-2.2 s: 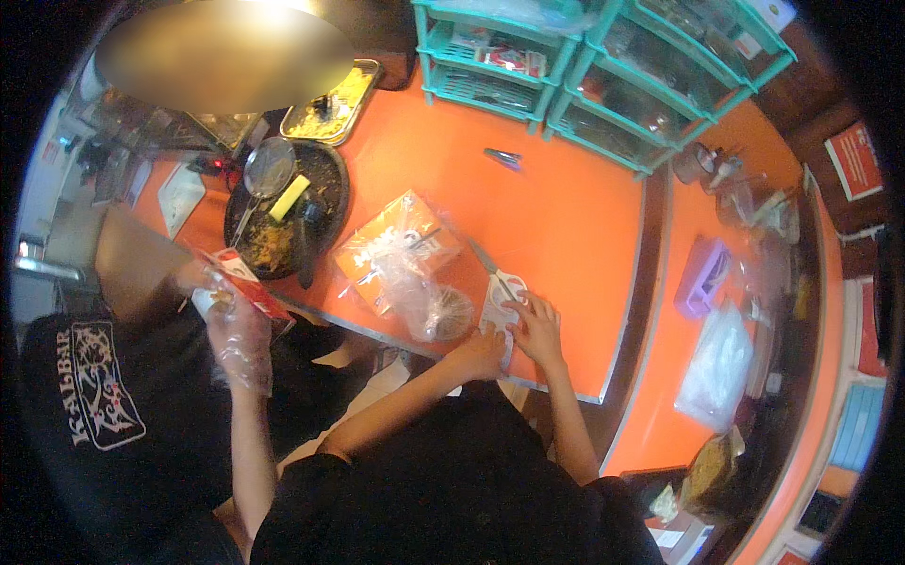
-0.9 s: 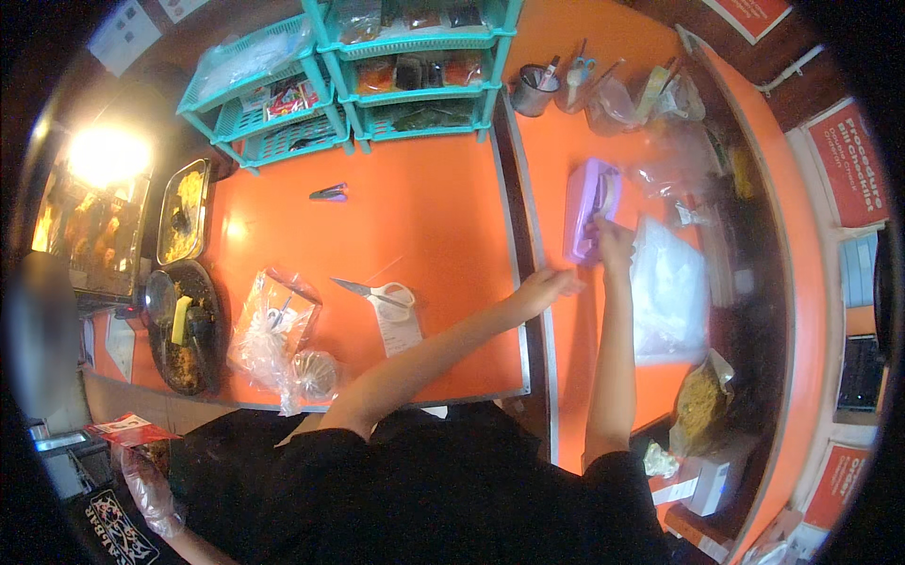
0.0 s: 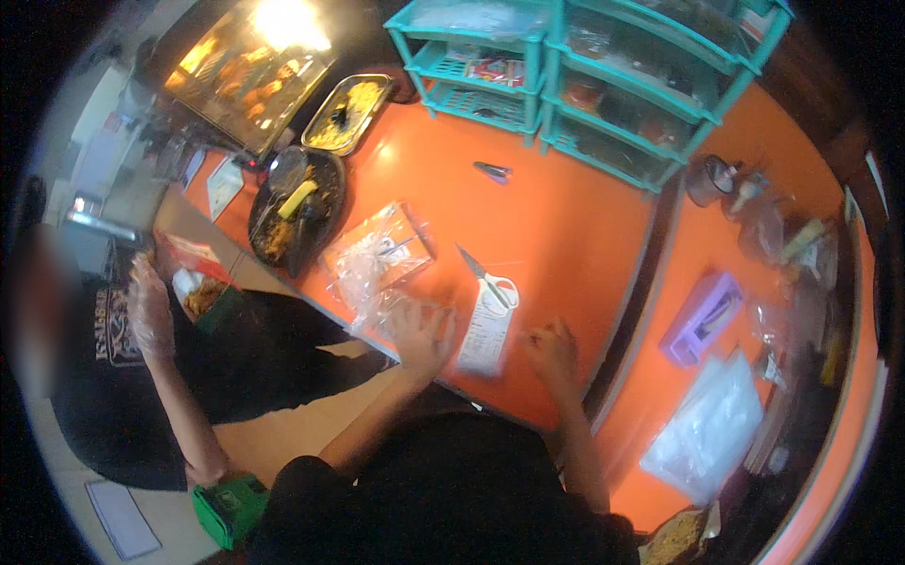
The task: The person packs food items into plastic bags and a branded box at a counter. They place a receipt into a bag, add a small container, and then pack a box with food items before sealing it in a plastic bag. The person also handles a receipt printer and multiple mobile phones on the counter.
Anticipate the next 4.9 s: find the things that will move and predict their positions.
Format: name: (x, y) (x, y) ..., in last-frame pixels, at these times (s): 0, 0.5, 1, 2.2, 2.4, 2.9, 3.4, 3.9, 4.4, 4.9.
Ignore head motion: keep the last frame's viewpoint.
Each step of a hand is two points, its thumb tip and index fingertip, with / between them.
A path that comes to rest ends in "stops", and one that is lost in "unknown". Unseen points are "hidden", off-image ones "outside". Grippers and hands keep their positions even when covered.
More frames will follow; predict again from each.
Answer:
white paper receipt: (485, 336) (484, 310) (377, 235) (352, 234) (329, 240) outside hidden hidden hidden hidden
clear plastic bag with orange box and drink cup: (382, 271) (383, 271) (400, 289) (386, 268) (388, 282) (626, 485) hidden hidden hidden hidden
left hand: (461, 318)/(457, 310) (412, 274)/(409, 276) (323, 256)/(325, 261) (341, 283)/(343, 282) (343, 277)/(347, 280) (501, 303)/(495, 303) (638, 398)/(632, 390) (656, 395)/(649, 384) (645, 398)/(638, 384) (601, 402)/(598, 386)
right hand: (535, 343)/(539, 339) (511, 319)/(515, 337) (391, 225)/(397, 229) (354, 294)/(365, 274) (357, 313)/(370, 280) unknown

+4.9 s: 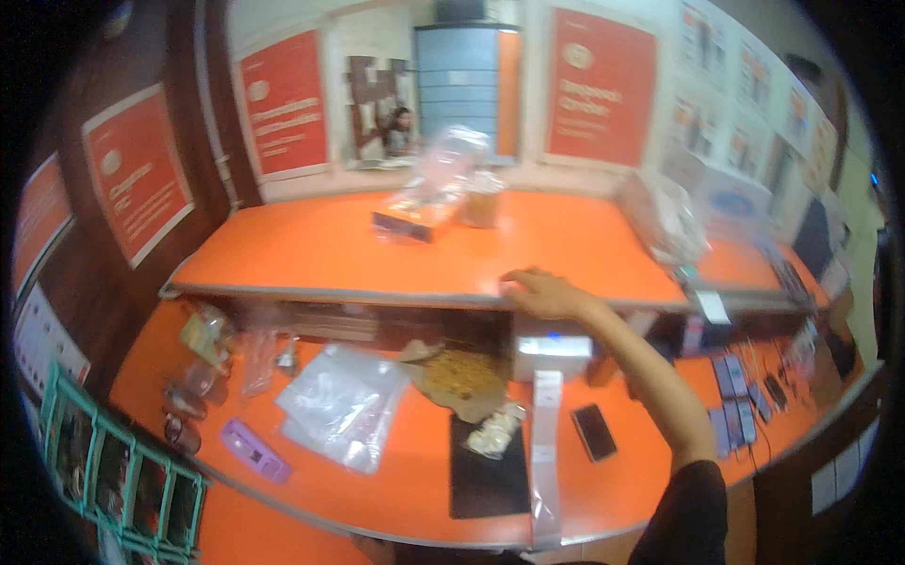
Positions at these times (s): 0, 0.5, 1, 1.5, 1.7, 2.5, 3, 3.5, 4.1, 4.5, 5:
long white printed label strip: (544, 455) (544, 455) (544, 455) (544, 455) (544, 455) (544, 455) (544, 455) (541, 460) (546, 456) (556, 455) (519, 484)
left hand: (354, 511)/(349, 513) (385, 521)/(377, 526) (377, 532)/(372, 540) (365, 533)/(361, 546) (368, 533)/(363, 540) (395, 534)/(387, 537) (404, 535)/(401, 533) (407, 535)/(401, 535) (474, 501)/(447, 496) (552, 507)/(520, 472) outside/(463, 542)
right hand: (503, 295)/(504, 278) (673, 356)/(674, 352) (676, 368)/(693, 350) (681, 375)/(688, 361) (676, 384)/(684, 373) (596, 418)/(592, 412) (555, 383)/(556, 362) (543, 394)/(551, 372) (542, 515)/(534, 483) (604, 486)/(594, 441) (682, 405)/(677, 400)

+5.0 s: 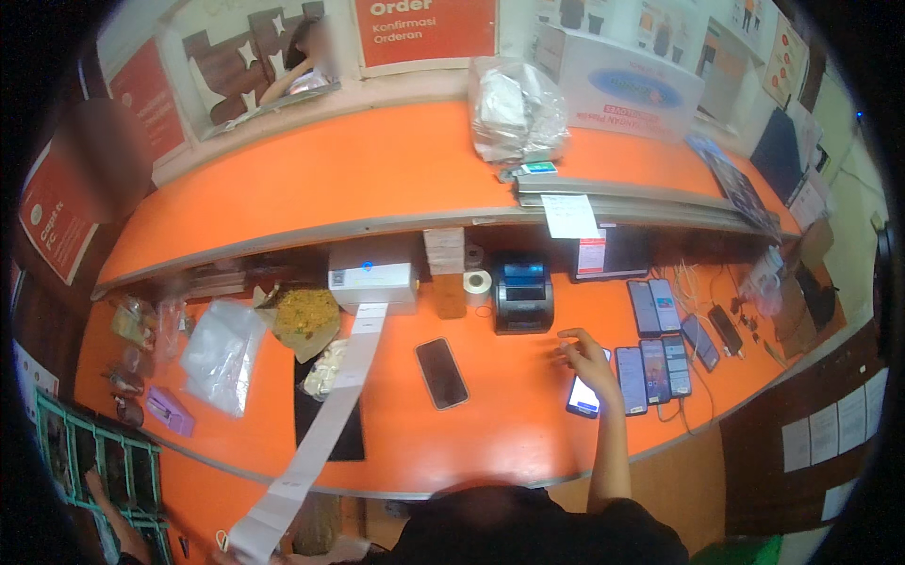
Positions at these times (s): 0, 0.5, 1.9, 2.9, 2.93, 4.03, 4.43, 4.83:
long white printed label strip: (322, 431) (331, 445) (349, 435) hidden hidden hidden hidden hidden
left hand: (311, 526)/(273, 484) (324, 540)/(295, 507) outside outside outside outside outside outside
right hand: (564, 345)/(562, 337) (502, 404)/(487, 393) (341, 547)/(362, 536) (242, 542)/(228, 535) (241, 540)/(226, 533) outside outside (235, 536)/(214, 530)

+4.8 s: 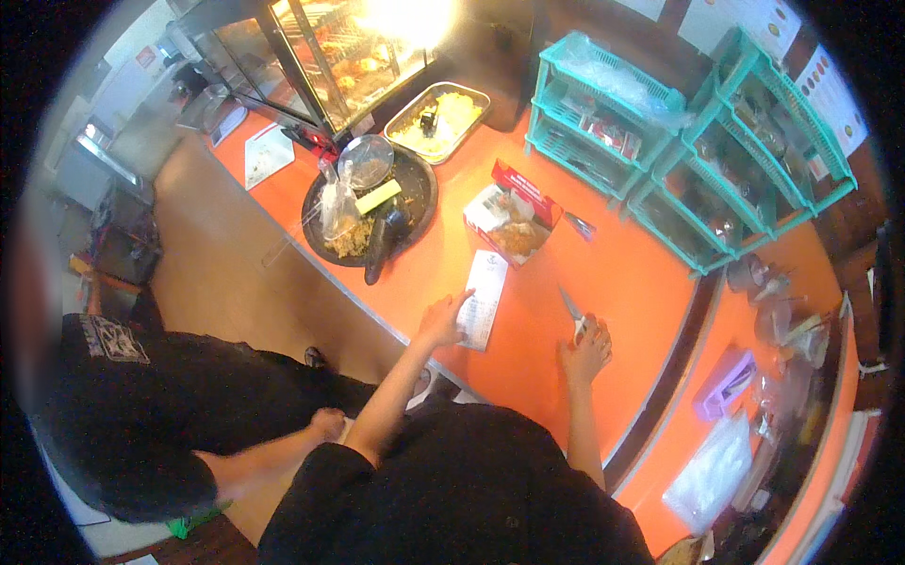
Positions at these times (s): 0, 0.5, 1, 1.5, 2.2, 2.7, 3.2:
white-handled scissors: (578, 319) (565, 336) (555, 322) (570, 320) (570, 320) hidden hidden
red box of fried chicken and rice: (511, 218) (511, 218) (511, 218) (511, 218) (528, 235) (527, 267) (504, 310)
white paper receipt: (481, 299) (498, 334) (546, 350) (563, 340) stops
left hand: (459, 340)/(473, 292) (465, 364)/(494, 321) (508, 386)/(536, 343) (528, 365)/(531, 330) (487, 291)/(483, 256) (520, 325)/(516, 305) (479, 368)/(471, 359)
right hand: (569, 340)/(590, 317) (550, 358)/(570, 341) (551, 345)/(568, 322) (553, 203)/(568, 192) (572, 275)/(565, 251) (534, 321)/(534, 312) (554, 356)/(568, 334)

